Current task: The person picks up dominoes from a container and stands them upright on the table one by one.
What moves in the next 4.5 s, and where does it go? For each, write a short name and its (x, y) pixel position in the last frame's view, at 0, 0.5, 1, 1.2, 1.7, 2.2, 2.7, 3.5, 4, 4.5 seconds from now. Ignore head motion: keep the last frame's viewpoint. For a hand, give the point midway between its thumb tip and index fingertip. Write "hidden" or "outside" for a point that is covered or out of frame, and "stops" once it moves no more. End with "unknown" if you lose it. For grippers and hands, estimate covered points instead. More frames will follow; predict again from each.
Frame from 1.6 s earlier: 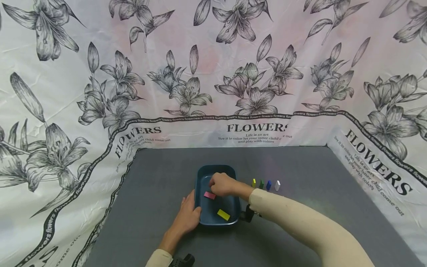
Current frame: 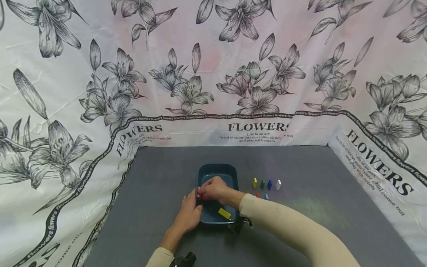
pink domino: (199, 192) (203, 188) (229, 171) (245, 166) (273, 178) (278, 192) (274, 197) stops
right hand: (202, 190) (207, 185) (232, 167) (248, 163) (275, 176) (279, 191) (276, 195) (277, 198) (277, 186) (243, 187)

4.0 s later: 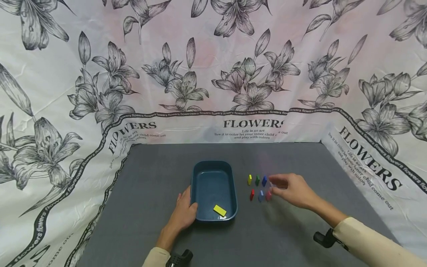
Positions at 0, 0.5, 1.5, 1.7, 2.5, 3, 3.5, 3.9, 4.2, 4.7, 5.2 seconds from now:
yellow domino: (220, 211) (220, 211) (218, 210) (214, 206) (209, 199) (205, 197) (202, 197) (196, 194) (195, 193) (194, 189) (202, 184)
right hand: (272, 183) (239, 184) (218, 202) (214, 197) (212, 187) (209, 190) (205, 188) (201, 189) (199, 189) (197, 188) (205, 181)

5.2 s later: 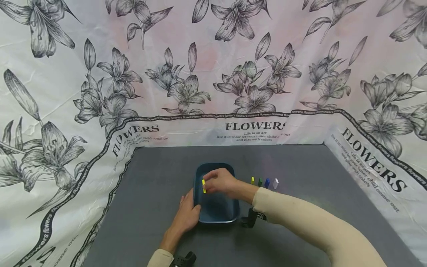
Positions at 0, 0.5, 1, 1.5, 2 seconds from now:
yellow domino: (204, 186) (236, 174) (274, 177) (283, 191) (280, 195)
right hand: (207, 183) (238, 172) (275, 176) (286, 191) (283, 194)

